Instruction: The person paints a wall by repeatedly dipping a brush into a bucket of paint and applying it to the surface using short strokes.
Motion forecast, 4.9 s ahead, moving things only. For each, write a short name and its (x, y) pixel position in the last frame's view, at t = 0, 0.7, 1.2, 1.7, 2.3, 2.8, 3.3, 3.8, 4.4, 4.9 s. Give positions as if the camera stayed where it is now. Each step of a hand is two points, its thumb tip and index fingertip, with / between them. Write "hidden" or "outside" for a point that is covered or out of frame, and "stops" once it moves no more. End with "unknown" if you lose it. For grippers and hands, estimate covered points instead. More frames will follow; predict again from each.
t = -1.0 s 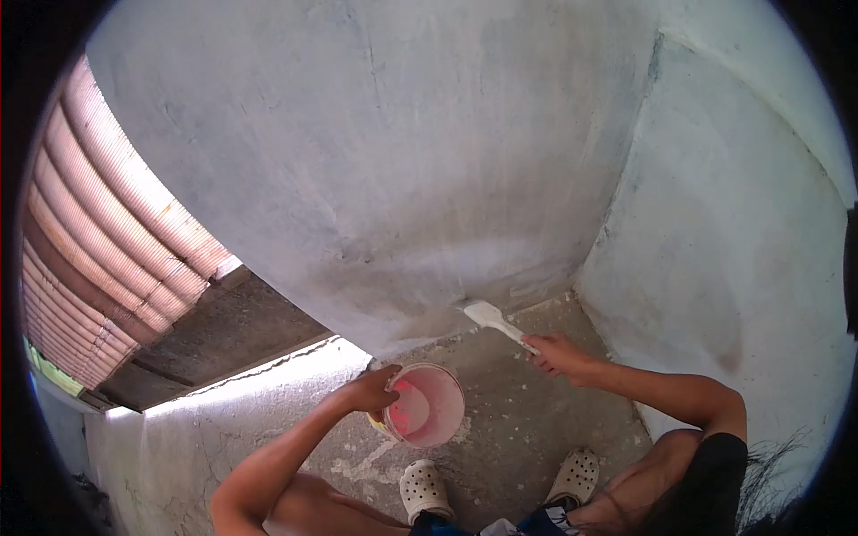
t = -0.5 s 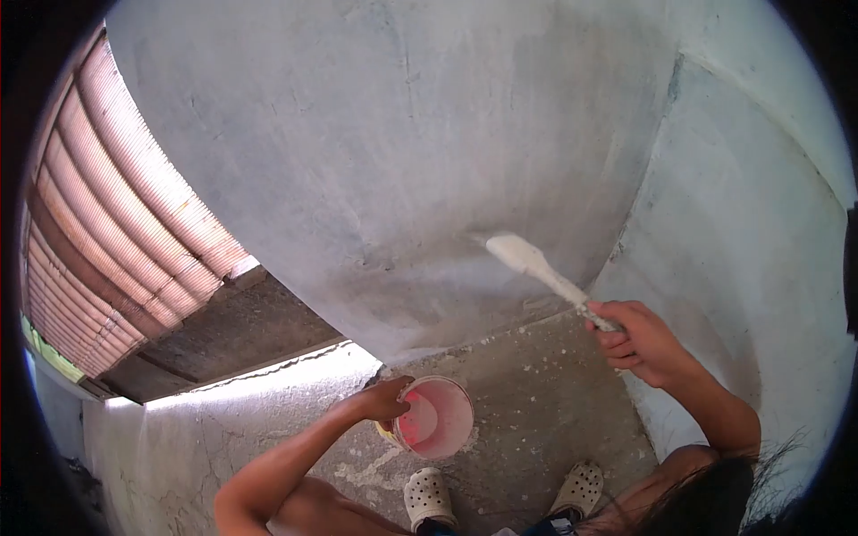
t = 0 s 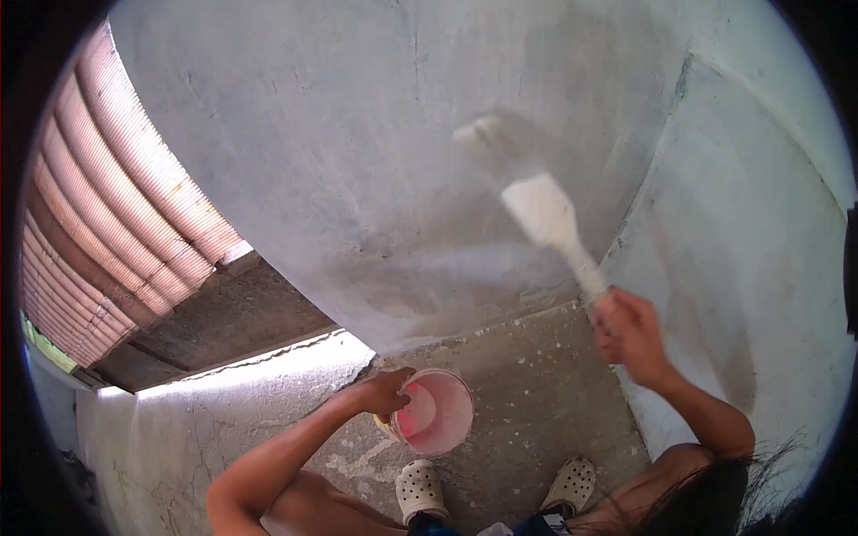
white paintbrush: (552, 228) (495, 351) (444, 304) (457, 396) (462, 418) (462, 401) (439, 395) (370, 329) (395, 350) (371, 306)
pink paint bucket: (432, 411) (431, 418) (426, 417) (412, 399) (439, 414) (402, 403) (384, 401) (382, 423) (382, 433) (384, 434)
left hand: (406, 399)/(415, 374) (404, 406)/(413, 377) (398, 407)/(408, 377) (385, 390)/(394, 359) (415, 397)/(427, 366) (372, 396)/(375, 369) (352, 396)/(353, 375) (346, 418)/(354, 396) (350, 428)/(356, 404) (353, 426)/(360, 399)
right hand: (604, 299)/(596, 323) (519, 371)/(525, 386) (508, 336)/(514, 365) (514, 404)/(523, 398) (521, 416)/(498, 409) (517, 399)/(525, 400) (482, 412)/(501, 422) (418, 368)/(426, 366) (440, 373)/(446, 371) (432, 345)/(430, 330)

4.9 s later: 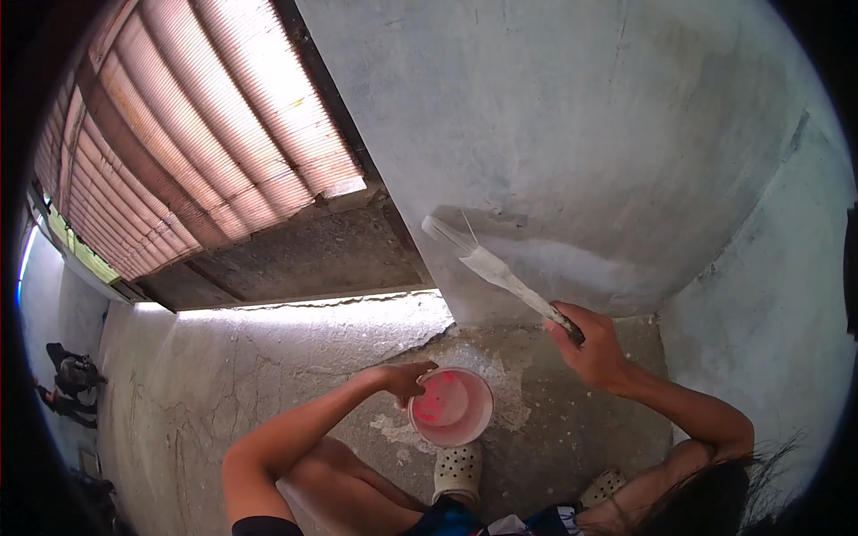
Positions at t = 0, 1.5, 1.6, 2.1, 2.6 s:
white paintbrush: (499, 273) (616, 331) (618, 342) (505, 327) (563, 319)
pink paint bucket: (450, 406) (479, 402) (482, 402) (465, 409) (456, 414)
left hand: (422, 392)/(434, 366) (453, 383)/(476, 361) (452, 383)/(477, 360) (440, 389)/(465, 366) (433, 392)/(458, 372)
right hand: (553, 326)/(553, 311) (638, 369)/(639, 361) (636, 379)/(638, 375) (546, 356)/(545, 346) (598, 358)/(597, 346)

